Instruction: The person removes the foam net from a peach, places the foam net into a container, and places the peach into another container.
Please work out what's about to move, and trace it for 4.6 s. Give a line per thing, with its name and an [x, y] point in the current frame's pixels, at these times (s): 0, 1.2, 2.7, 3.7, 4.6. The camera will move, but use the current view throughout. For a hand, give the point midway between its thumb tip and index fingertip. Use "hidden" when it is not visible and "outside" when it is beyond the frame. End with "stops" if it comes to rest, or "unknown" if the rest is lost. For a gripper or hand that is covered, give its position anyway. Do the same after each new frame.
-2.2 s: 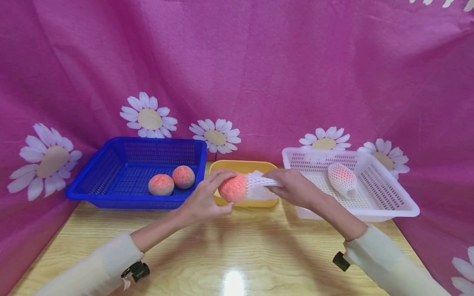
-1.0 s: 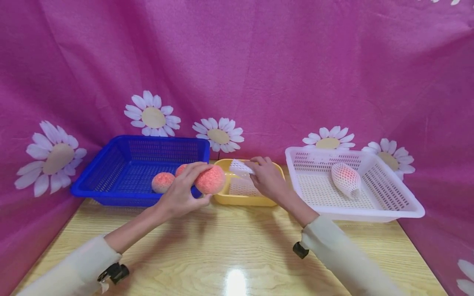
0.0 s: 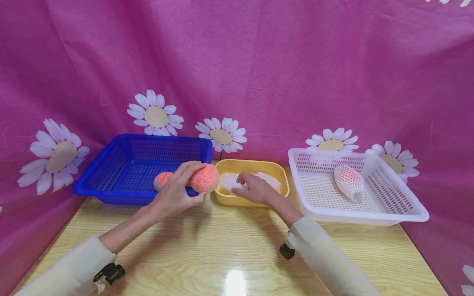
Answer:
bare pink peach: [204, 178] [176, 167] [164, 166] [153, 167] [144, 177]
empty white foam net: [233, 182] [232, 186] [244, 184] stops
left hand: [211, 179] [183, 168] [172, 166] [161, 164] [154, 173]
right hand: [238, 184] [235, 181] [201, 189] [195, 194] [194, 194]

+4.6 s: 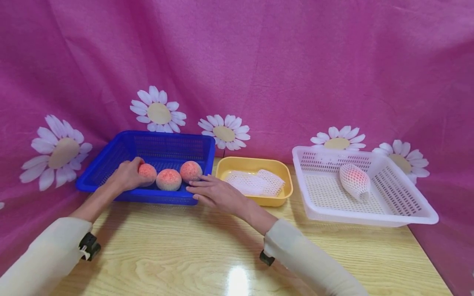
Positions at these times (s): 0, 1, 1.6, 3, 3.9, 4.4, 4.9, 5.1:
left hand: [156, 171] [156, 175] [156, 174] [156, 170] [172, 150] [197, 152] unknown
right hand: [196, 192] [195, 192] [196, 192] [196, 192] [206, 178] [222, 166] unknown

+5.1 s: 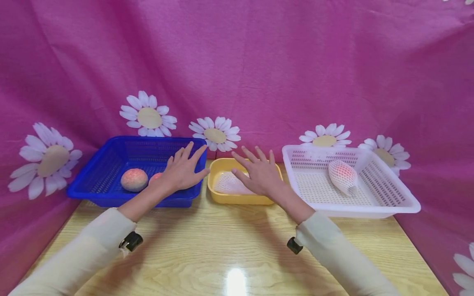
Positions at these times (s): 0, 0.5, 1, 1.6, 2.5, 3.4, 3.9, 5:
right hand: [236, 161] [251, 164] [267, 167] [289, 170] [315, 172] [332, 170] [341, 173] [344, 174]

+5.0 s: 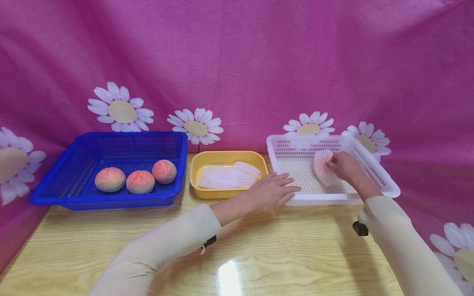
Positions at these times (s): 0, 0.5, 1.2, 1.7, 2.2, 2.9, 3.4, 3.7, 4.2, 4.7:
peach wrapped in white foam net: [325, 166] [325, 166] [318, 166] [316, 167] [313, 167] [318, 161] [316, 161] [313, 161] [305, 162] [292, 163]
left hand: [297, 190] [297, 191] [297, 190] [297, 191] [296, 191] [297, 191] [297, 190] [297, 190] [291, 182] [278, 182]
right hand: [328, 164] [325, 164] [319, 166] [316, 168] [314, 168] [319, 163] [316, 162] [313, 162] [304, 161] [292, 163]

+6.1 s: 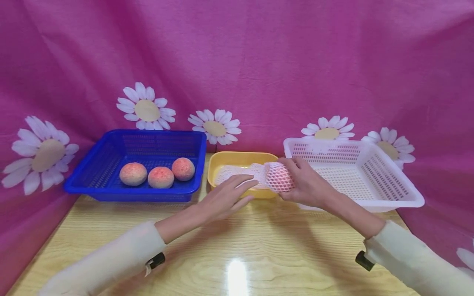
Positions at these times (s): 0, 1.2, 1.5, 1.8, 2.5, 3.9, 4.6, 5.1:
peach wrapped in white foam net: [278, 177] [261, 207] [258, 212] [256, 214] [255, 212] [261, 207] stops
left hand: [258, 188] [248, 201] [246, 204] [246, 206] [243, 207] [222, 207] [206, 209] [200, 210]
right hand: [279, 177] [264, 204] [261, 208] [259, 210] [258, 208] [279, 210] [289, 213] [294, 215]

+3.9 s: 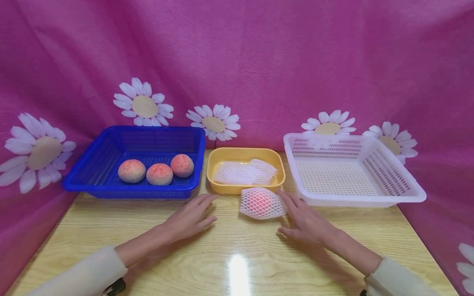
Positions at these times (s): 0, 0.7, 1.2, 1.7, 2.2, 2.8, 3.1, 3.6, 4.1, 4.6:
left hand: [221, 204] [206, 206] [199, 207] [207, 204] [220, 204] [233, 202] [238, 201] unknown
right hand: [279, 207] [289, 209] [294, 212] [286, 207] [274, 204] [262, 202] [258, 202] [255, 205] [257, 202] [259, 195]

